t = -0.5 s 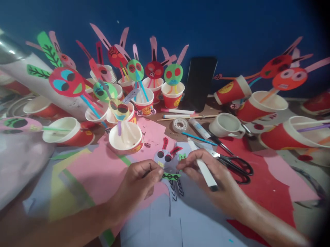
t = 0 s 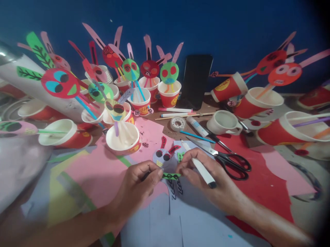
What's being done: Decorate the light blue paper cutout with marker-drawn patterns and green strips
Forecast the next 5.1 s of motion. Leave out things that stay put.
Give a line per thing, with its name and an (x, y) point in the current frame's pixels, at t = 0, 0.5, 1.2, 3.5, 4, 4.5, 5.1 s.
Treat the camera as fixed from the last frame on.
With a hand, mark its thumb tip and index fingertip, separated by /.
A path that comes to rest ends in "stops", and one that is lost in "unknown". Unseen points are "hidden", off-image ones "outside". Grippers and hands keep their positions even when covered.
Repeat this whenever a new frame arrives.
white marker pen: (201, 168) (198, 168) (200, 166) hidden (217, 205) (200, 201) (187, 214)
narrow green patterned paper strip: (171, 176) (172, 175) (175, 178) (196, 165) stops
left hand: (162, 168)/(157, 183) (163, 172)/(159, 185) (167, 180)/(163, 192) outside outside (149, 207)/(165, 197) (139, 177)/(155, 169)

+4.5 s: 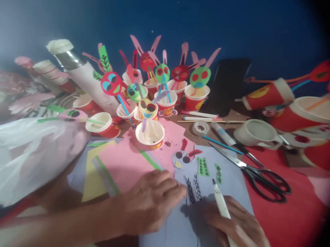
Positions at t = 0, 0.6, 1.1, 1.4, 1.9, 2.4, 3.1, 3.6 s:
white marker pen: (223, 209) (212, 220) (214, 219) (214, 217) (218, 231) (229, 210) (236, 175) (240, 177)
left hand: (169, 201)/(185, 196) (160, 172)/(176, 167) (162, 174)/(178, 168) (164, 177)/(181, 172) (155, 168)/(167, 166) (155, 179)/(170, 178) (149, 201)/(144, 194) (141, 198)/(146, 206)
right hand: (216, 223)/(205, 224) (207, 238)/(199, 238) (215, 239)/(200, 238) (210, 233)/(199, 231) (218, 237)/(202, 240) (224, 201)/(205, 192) (246, 176)/(224, 165) (252, 177)/(228, 167)

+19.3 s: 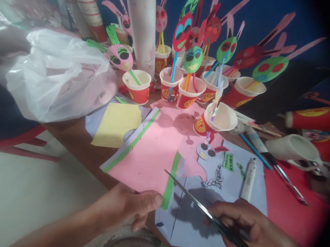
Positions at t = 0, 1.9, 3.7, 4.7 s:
pink paper sheet with green edge strips: (147, 156) (166, 147) (164, 150) (164, 151)
left hand: (162, 197)/(132, 218) (189, 170)/(178, 200) (191, 175)/(180, 204) (189, 176)/(178, 207)

